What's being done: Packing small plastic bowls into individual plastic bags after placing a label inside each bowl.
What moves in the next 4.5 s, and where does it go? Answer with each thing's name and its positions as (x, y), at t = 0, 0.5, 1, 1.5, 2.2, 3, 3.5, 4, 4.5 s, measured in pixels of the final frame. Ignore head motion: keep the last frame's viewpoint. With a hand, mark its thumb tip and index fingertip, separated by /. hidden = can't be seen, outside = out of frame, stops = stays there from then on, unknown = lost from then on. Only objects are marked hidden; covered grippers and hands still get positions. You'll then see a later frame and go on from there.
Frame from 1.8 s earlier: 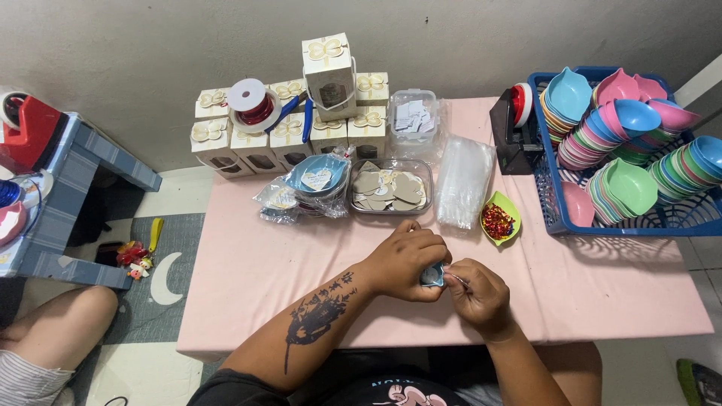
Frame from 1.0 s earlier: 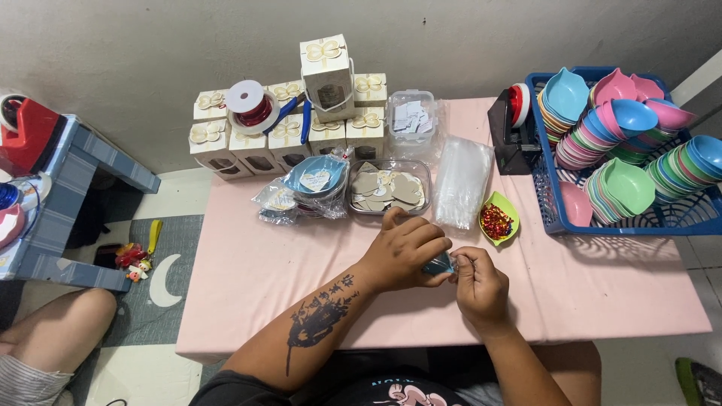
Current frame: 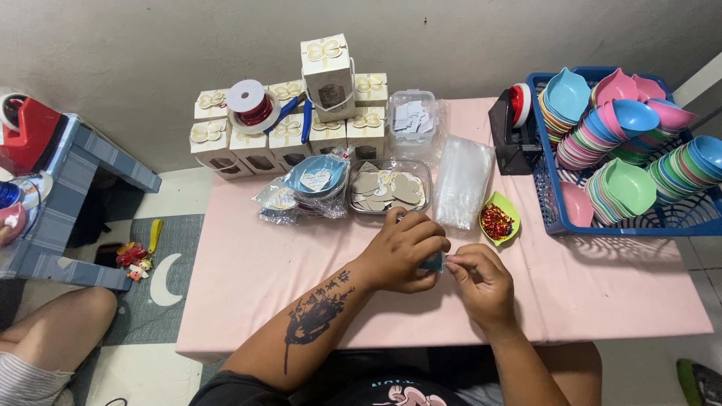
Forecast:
blue bowl with heart label in clear plastic bag: (430, 259) (437, 256) (435, 252) (441, 253) (440, 244) (437, 235) (429, 260) (423, 277) (422, 290)
left hand: (434, 272)/(443, 248) (457, 259)/(455, 236) (443, 239)/(426, 243) (451, 267)/(447, 245) (454, 267)/(454, 240) (448, 248)/(450, 259) (452, 276)/(454, 246) (447, 274)/(439, 262) (449, 275)/(446, 271)
right hand: (448, 261)/(450, 258) (463, 257)/(463, 253) (455, 259)/(456, 256) (471, 264)/(470, 259) (465, 258)/(466, 254) (465, 255)/(466, 249) (452, 270)/(451, 266) (451, 263)/(447, 263) (455, 260)/(452, 256)

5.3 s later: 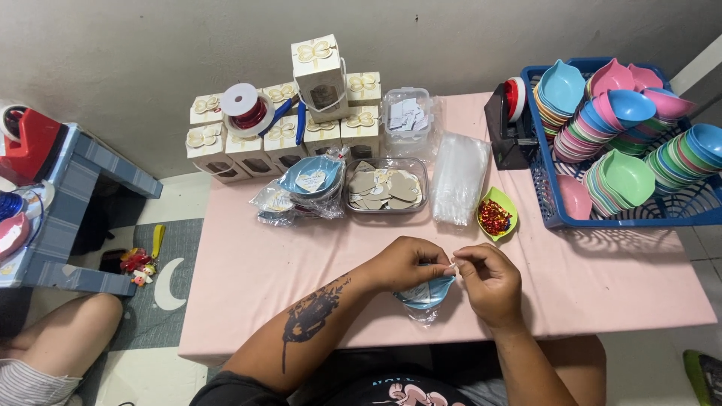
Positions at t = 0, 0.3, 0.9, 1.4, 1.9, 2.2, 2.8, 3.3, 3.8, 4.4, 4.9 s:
blue bowl with heart label in clear plastic bag: (424, 290) (418, 284) (419, 287) (418, 284) (418, 284) (421, 280) (422, 275) (424, 282) (426, 280) (427, 277) (426, 271)
red metallic twist tie: hidden hidden hidden hidden (497, 210) (477, 227) (444, 256) (447, 262) (450, 263) stops
left hand: (452, 274)/(451, 274) (446, 267)/(445, 269) (447, 271)/(444, 273) (447, 264)/(446, 267) (447, 265)/(446, 267) (446, 260)/(448, 260) (444, 252)/(451, 253) (443, 264)/(446, 266) (445, 266)/(453, 247) (446, 266)/(447, 260) (445, 260)/(448, 255)
right hand: (457, 259)/(456, 257) (489, 230)/(486, 216) (496, 212)/(498, 210) (501, 208)/(504, 207) (501, 213)/(502, 202) (479, 232)/(482, 224) (447, 260)/(446, 257) (451, 267)/(456, 240) (451, 268)/(454, 239) (454, 270)/(453, 247) (453, 261)/(456, 254)

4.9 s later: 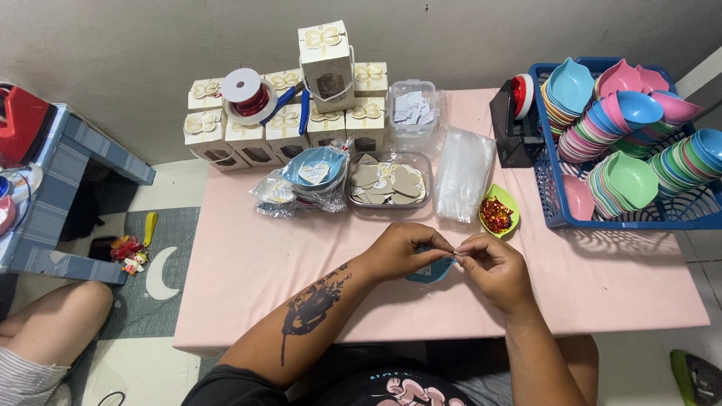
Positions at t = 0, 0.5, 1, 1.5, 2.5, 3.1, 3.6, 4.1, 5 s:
red metallic twist tie: (455, 255) (455, 253) (455, 248) (455, 250) (454, 251) (453, 240) (456, 244) (454, 248) (456, 253)
left hand: (447, 256)/(451, 251) (448, 255)/(450, 251) (448, 248)/(451, 242) (451, 252)/(452, 248) (452, 254)/(453, 247) (445, 249)/(448, 243) (451, 250)/(456, 232) (452, 252)/(454, 239) (447, 255)/(448, 253)

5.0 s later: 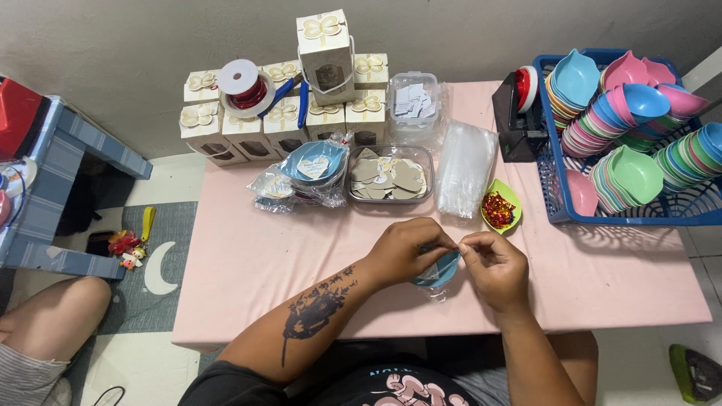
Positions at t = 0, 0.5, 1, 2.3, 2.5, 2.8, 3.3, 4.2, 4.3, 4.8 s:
right hand: (461, 244)/(462, 244) (453, 252)/(452, 249) (458, 249)/(458, 251) (455, 250)/(454, 255) (454, 250)/(452, 256) (456, 248)/(456, 259) (460, 242)/(458, 251) (464, 249)/(458, 234) (467, 250)/(459, 237) (467, 250)/(462, 243)

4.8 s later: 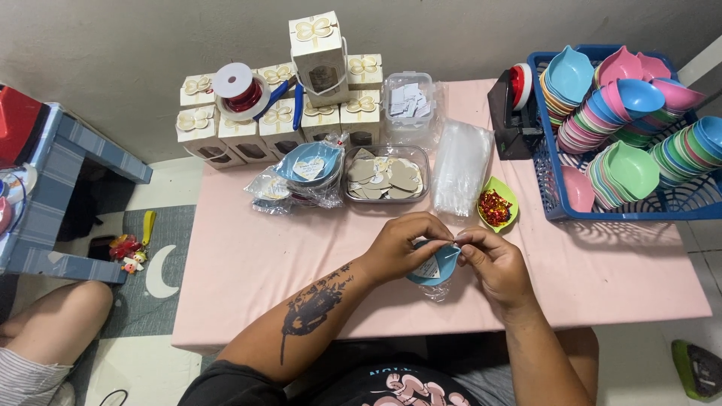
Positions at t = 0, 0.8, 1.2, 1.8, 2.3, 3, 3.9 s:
blue bowl with heart label in clear plastic bag: (432, 263) (436, 263) (444, 255) (445, 252) (444, 252) (233, 173) (263, 188)
left hand: (449, 242)/(448, 240) (449, 248)/(452, 230) (452, 276)/(459, 231) (454, 277)/(460, 225) (451, 270)/(452, 228) (262, 179)/(225, 158) (286, 197)/(285, 184)
right hand: (464, 248)/(459, 241) (461, 244)/(460, 246) (468, 241)/(467, 246) (473, 239)/(471, 243) (496, 237)/(485, 219) (490, 236)/(480, 224) (471, 240)/(465, 232)

